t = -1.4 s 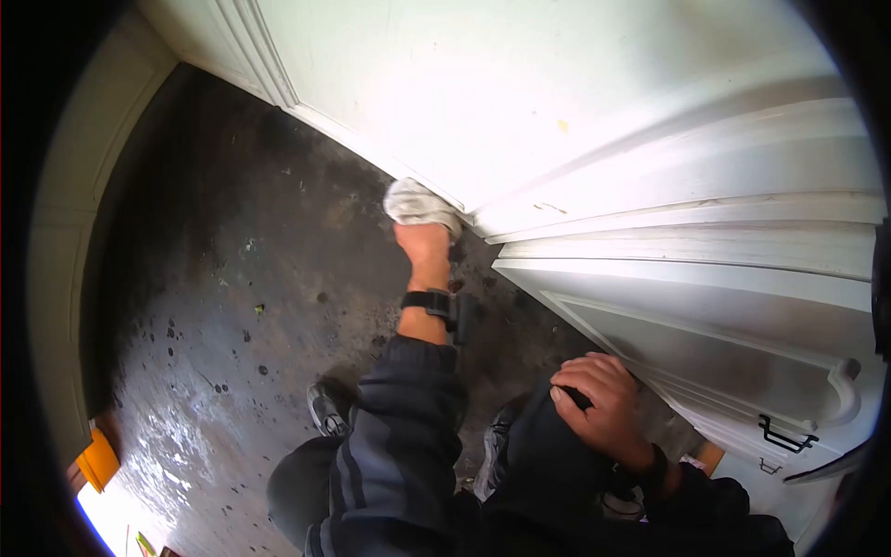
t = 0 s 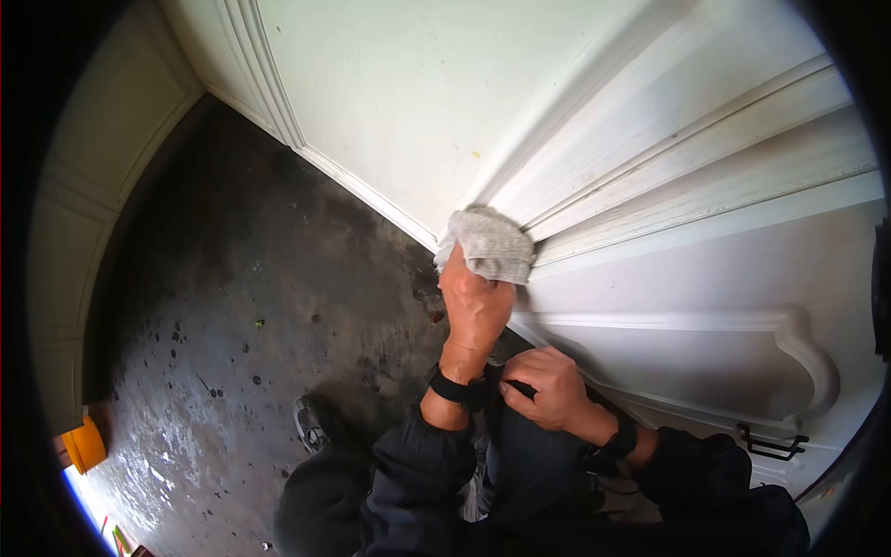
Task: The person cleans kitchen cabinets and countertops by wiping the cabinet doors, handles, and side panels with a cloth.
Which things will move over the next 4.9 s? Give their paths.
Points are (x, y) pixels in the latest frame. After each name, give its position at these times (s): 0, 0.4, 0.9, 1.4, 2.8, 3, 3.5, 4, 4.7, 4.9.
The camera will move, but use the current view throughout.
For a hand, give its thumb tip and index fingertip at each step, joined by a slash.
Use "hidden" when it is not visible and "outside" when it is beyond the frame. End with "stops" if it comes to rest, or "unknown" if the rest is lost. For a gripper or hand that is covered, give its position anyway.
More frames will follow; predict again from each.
light grey cleaning cloth: (487, 244) (475, 255) (601, 143) (701, 42) outside hidden outside (589, 26) (471, 193) (516, 48)
left hand: (505, 255)/(507, 240) (501, 264)/(500, 249) (622, 188)/(637, 151) (709, 87)/(729, 44) unknown
right hand: (507, 387)/(511, 380) (509, 392)/(513, 386) (509, 389)/(513, 386) (518, 388)/(520, 384) (497, 376)/(501, 371) (492, 376)/(496, 373) (492, 382)/(498, 376) (477, 376)/(482, 371) (498, 381)/(503, 375) (492, 379)/(498, 372)

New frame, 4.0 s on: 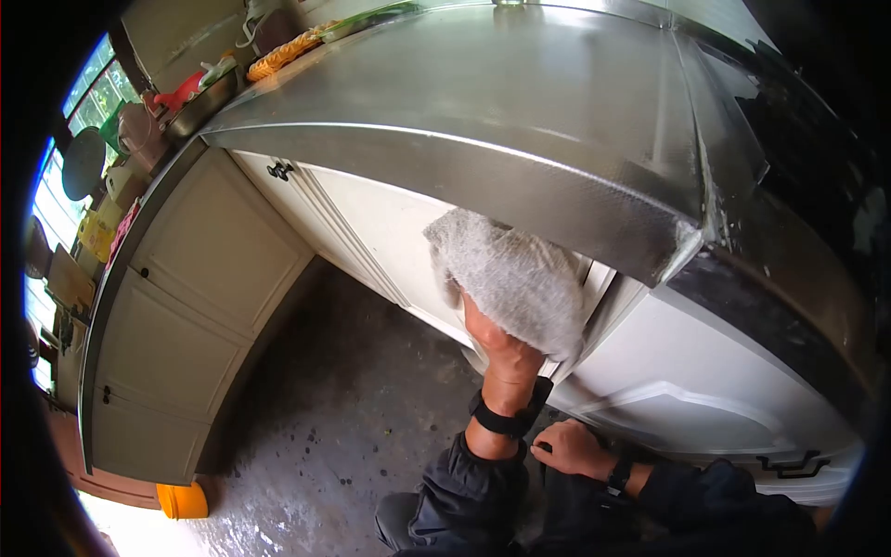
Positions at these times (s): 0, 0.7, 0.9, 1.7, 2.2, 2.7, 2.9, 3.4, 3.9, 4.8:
light grey cleaning cloth: (507, 278) (510, 341) (502, 265) (505, 365) (424, 315) (370, 248) (416, 277) (384, 267) (360, 277) (336, 205)
left hand: (470, 309)/(476, 258) (507, 346)/(496, 324) (499, 300)/(488, 271) (511, 353)/(493, 344) (424, 306)/(418, 301) (384, 249)/(367, 240) (428, 272)/(421, 262) (389, 265)/(380, 257) (359, 256)/(357, 246) (309, 216)/(324, 189)
right hand: (535, 450)/(542, 447) (551, 453)/(556, 449) (544, 451)/(550, 447) (548, 455)/(552, 450) (516, 447)/(522, 443) (452, 342)/(440, 328) (452, 325)/(440, 309) (458, 318)/(454, 301) (442, 320)/(439, 303) (438, 400)/(449, 389)

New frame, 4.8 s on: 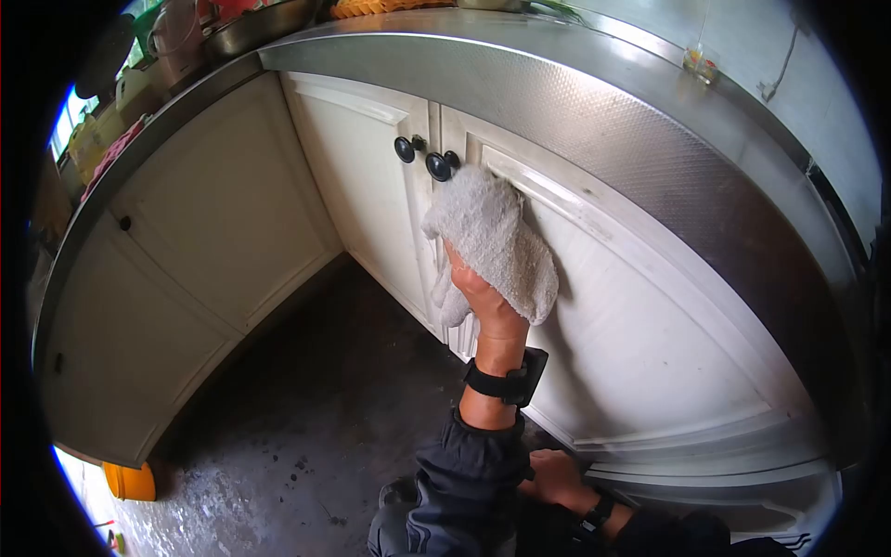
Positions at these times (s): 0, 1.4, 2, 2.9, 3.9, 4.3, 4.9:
light grey cleaning cloth: (491, 244) (473, 337) (455, 359) (489, 402) (423, 345) (421, 331) (396, 302)
left hand: (444, 245)/(470, 209) (434, 398)/(439, 388) (432, 423)/(439, 416) (479, 384)/(488, 383) (408, 332)/(414, 324) (418, 316)/(417, 313) (405, 301)/(396, 286)
right hand: (514, 480)/(523, 467) (527, 475)/(533, 467) (522, 464)/(528, 456) (550, 464)/(565, 433) (590, 422)/(591, 409) (608, 405)/(598, 423) (615, 407)/(602, 426)

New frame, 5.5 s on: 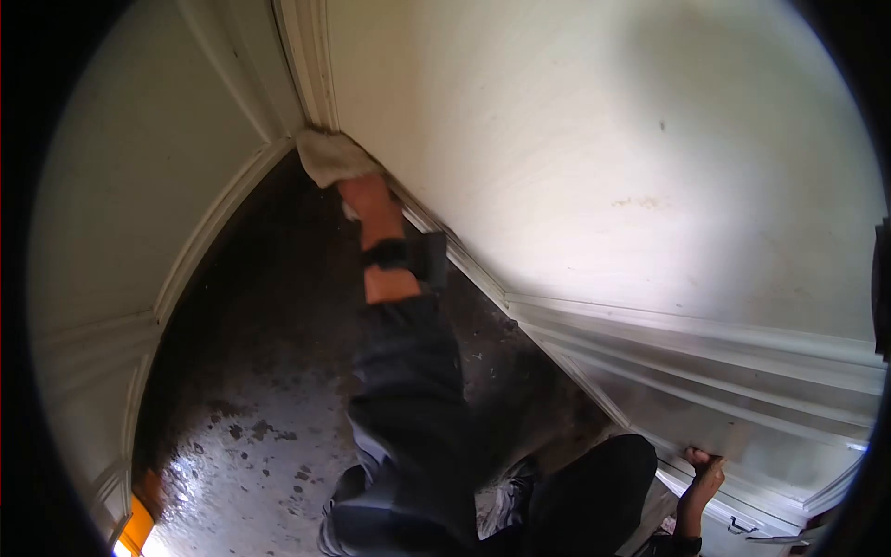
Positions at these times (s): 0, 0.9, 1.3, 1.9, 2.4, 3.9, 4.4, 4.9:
light grey cleaning cloth: (334, 159) (409, 217) (486, 294) (507, 326) (567, 350) (547, 340) (453, 143) hidden
left hand: (382, 200)/(356, 156) (430, 243)/(414, 230) (477, 291)/(472, 278) (538, 322)/(516, 300) (585, 356)/(586, 337) (567, 337)/(546, 311) (522, 156)/(482, 109) unknown
right hand: (727, 458)/(697, 456) (616, 458)/(623, 443) (598, 452)/(604, 439) (588, 455)/(591, 441) (598, 456)/(600, 444) (601, 462)/(604, 451) (604, 457)/(609, 445) (590, 446)/(596, 434)

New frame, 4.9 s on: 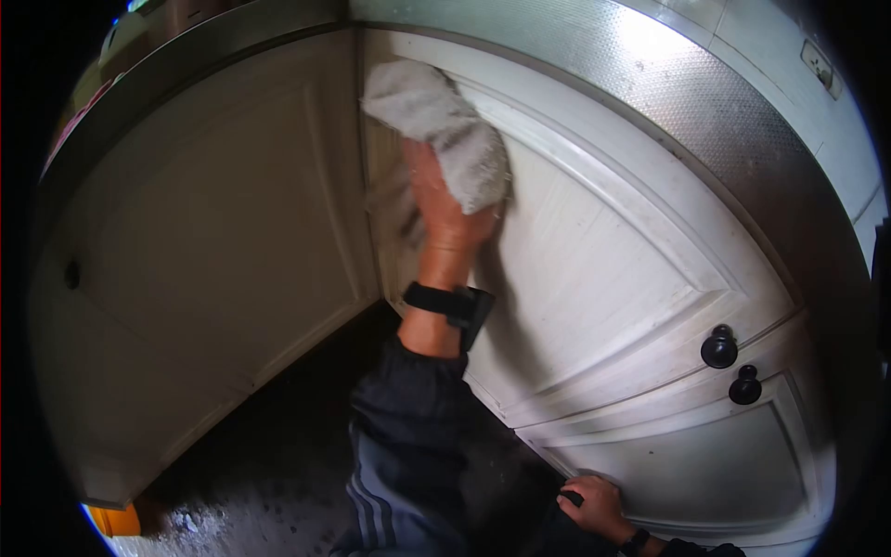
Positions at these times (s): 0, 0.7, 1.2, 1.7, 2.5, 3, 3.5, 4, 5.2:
light grey cleaning cloth: (434, 136) (400, 277) (409, 317) (487, 413) (545, 410) (528, 425) (497, 514) outside hidden
left hand: (475, 169)/(456, 125) (420, 270)/(395, 263) (416, 316)/(417, 308) (489, 408)/(485, 402) (558, 405)/(550, 393) (548, 419)/(531, 406) (518, 514)/(511, 504) unknown
right hand: (561, 499)/(567, 492) (556, 504)/(562, 494) (562, 515)/(570, 505) (582, 523)/(587, 514) (579, 520)/(581, 511) (571, 527)/(574, 518) outside outside unknown

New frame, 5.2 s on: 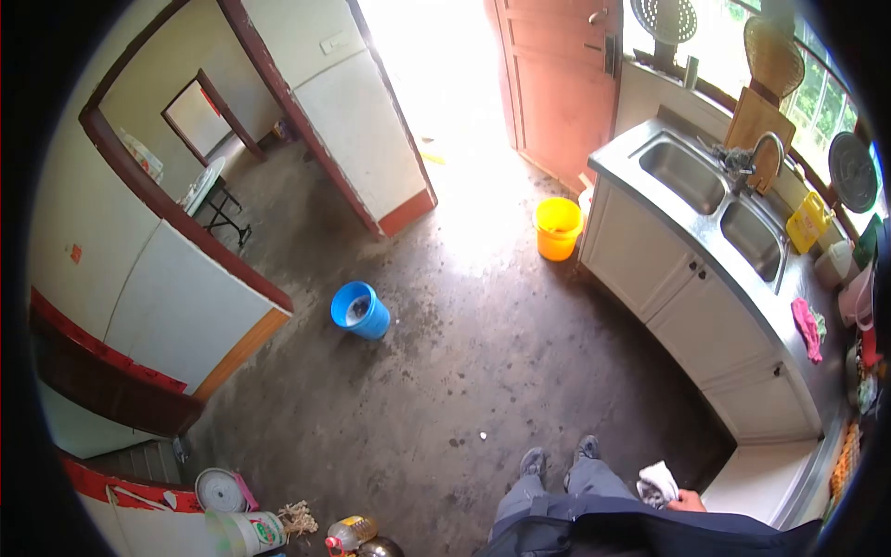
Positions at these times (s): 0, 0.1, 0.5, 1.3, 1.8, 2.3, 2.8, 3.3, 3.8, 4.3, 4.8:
light grey cleaning cloth: (657, 485) (662, 478) (687, 416) (652, 373) (635, 377) (636, 366) (639, 354) (640, 376) (634, 398) (613, 445) (570, 537)
left hand: (532, 476)/(535, 480) (538, 462)/(539, 466) (556, 410)/(550, 415) (504, 363)/(503, 366) (458, 363)/(465, 361) (447, 347)/(461, 350) (450, 360)/(468, 366) (462, 364)/(474, 365) (462, 357)/(474, 358) (523, 374)/(525, 376) (538, 409)/(536, 404)
right hand: (669, 505)/(666, 502) (672, 499)/(669, 496) (694, 442)/(689, 440) (664, 385)/(663, 383) (649, 392)/(648, 391) (650, 384)/(648, 382) (659, 366)/(656, 362) (655, 390)/(654, 388) (643, 414)/(644, 415) (611, 465)/(615, 464) (555, 545)/(555, 548)

